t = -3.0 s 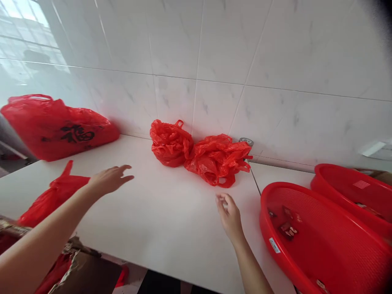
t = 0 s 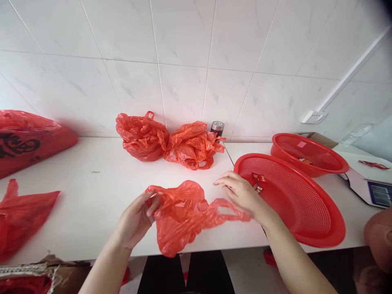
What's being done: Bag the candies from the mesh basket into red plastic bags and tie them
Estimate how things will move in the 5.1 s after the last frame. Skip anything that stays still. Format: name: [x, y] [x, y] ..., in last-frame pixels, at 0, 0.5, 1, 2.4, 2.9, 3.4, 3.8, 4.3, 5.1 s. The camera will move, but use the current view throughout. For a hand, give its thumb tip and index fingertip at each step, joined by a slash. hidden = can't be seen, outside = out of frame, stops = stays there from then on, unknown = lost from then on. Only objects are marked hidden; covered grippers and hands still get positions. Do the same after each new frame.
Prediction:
red plastic bag: [184, 216] [175, 225] [179, 219] [200, 225] [200, 217] [201, 209] [197, 206] [194, 209] [194, 208]
dark wrapped candy: [243, 180] [243, 180] [243, 180] [243, 180] [250, 186] [192, 201] [203, 212] stops
red and gold wrapped candies: [259, 177] [259, 177] [259, 177] [259, 177] [259, 177] [259, 177] [255, 173] [271, 199] [269, 182]
small red wrapped candy: [278, 219] [278, 219] [278, 219] [278, 219] [278, 219] [278, 219] [278, 219] [278, 219] [271, 185]
left hand: [155, 191]/[156, 204] [140, 195]/[153, 182] [185, 212]/[186, 213] [168, 214]/[169, 209] unknown
right hand: [228, 190]/[215, 186] [200, 227]/[195, 222] [195, 221]/[193, 218] [240, 170]/[231, 162] [256, 189]/[249, 188] [205, 218]/[190, 217] [252, 176]/[246, 169] [269, 196]/[268, 193] [267, 185]/[269, 177]

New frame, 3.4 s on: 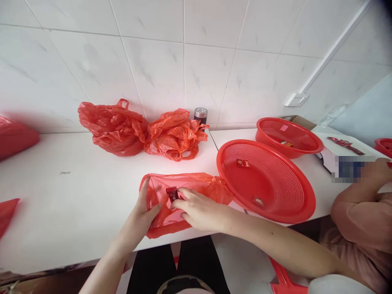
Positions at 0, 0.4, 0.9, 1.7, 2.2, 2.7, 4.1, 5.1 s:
red plastic bag: [181, 203] [177, 200] [174, 203] [174, 202] [175, 202] [174, 206] [156, 176] [139, 197]
dark wrapped candy: [173, 194] [185, 204] [185, 204] [185, 204] [185, 204] [185, 204] hidden hidden
red and gold wrapped candies: [243, 163] [238, 160] [255, 182] [250, 168] [167, 200] [167, 200] hidden hidden
small red wrapped candy: [259, 202] [259, 202] [259, 202] [251, 171] [175, 213] [175, 213] hidden hidden
left hand: [161, 198]/[148, 177] [157, 204]/[150, 183] [148, 204]/[129, 188] unknown
right hand: [182, 212]/[166, 213] [234, 163]/[228, 156] [252, 181]/[251, 178] [246, 172]/[248, 164] [218, 167]/[216, 168] [238, 177]/[235, 176] [187, 132]/[198, 121] [126, 159]/[134, 146]

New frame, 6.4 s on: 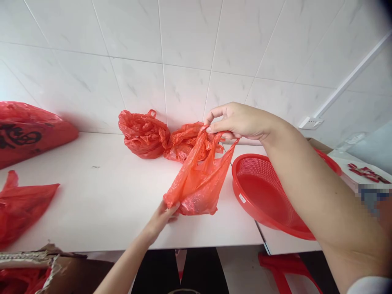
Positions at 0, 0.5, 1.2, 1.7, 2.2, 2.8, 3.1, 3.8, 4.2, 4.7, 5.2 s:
red plastic bag: [197, 181] [197, 174] [178, 198] [189, 184] [181, 204] [174, 201] [176, 198] [178, 195] [181, 201] [180, 196] [180, 196]
left hand: [177, 198]/[175, 197] [185, 149]/[188, 158] [187, 158]/[191, 177] [182, 176]/[187, 176] [180, 182]/[189, 174] [156, 187]/[162, 190] [158, 184]/[161, 189] [164, 185]/[164, 187] [169, 196]/[173, 185] [165, 191]/[172, 187] [168, 191]/[176, 183]
right hand: [204, 136]/[208, 131] [210, 131]/[215, 123] [185, 154]/[193, 158] [193, 161]/[186, 164] [196, 176]/[194, 181] [188, 182]/[185, 184] [191, 177]/[189, 180] [193, 177]/[192, 179] [185, 192]/[188, 182] [191, 187]/[190, 186] [190, 187]/[190, 186]

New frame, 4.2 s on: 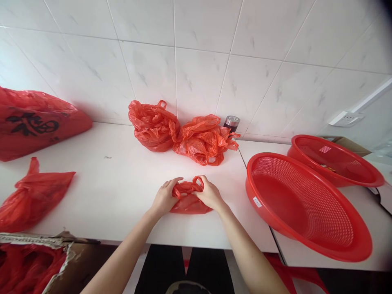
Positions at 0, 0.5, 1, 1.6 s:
left hand: [177, 192]/[182, 181] [174, 187]/[181, 183] [177, 186]/[185, 179] [182, 189]/[185, 192]
right hand: [194, 190]/[197, 179] [201, 184]/[199, 183] stops

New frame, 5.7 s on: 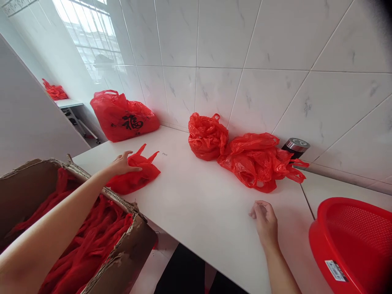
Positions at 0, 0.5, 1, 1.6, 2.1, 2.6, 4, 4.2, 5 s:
red plastic bag: [136, 170] hidden hidden [133, 167] [140, 172] [145, 173] [136, 176] [138, 178] [196, 203]
right hand: [255, 203]/[256, 204] [255, 203]/[255, 204] [254, 203]/[254, 205] [254, 203]/[254, 205] [254, 203]/[253, 204] [253, 203]/[254, 205] [252, 203]/[253, 205] [253, 203]/[253, 205] [214, 187]/[211, 186]

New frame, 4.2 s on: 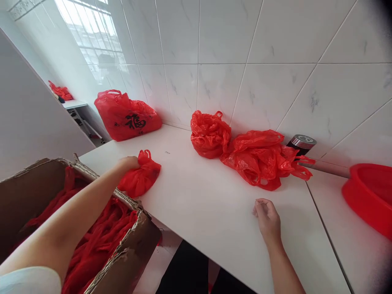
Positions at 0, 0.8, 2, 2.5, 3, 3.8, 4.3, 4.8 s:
red plastic bag: [141, 176] [198, 201] hidden [127, 168] [127, 169] [136, 177] [137, 171] hidden
left hand: [144, 158]/[141, 155] [198, 198]/[203, 191] unknown
right hand: [256, 201]/[256, 203] [217, 185]/[213, 184] [225, 202]/[223, 203] stops

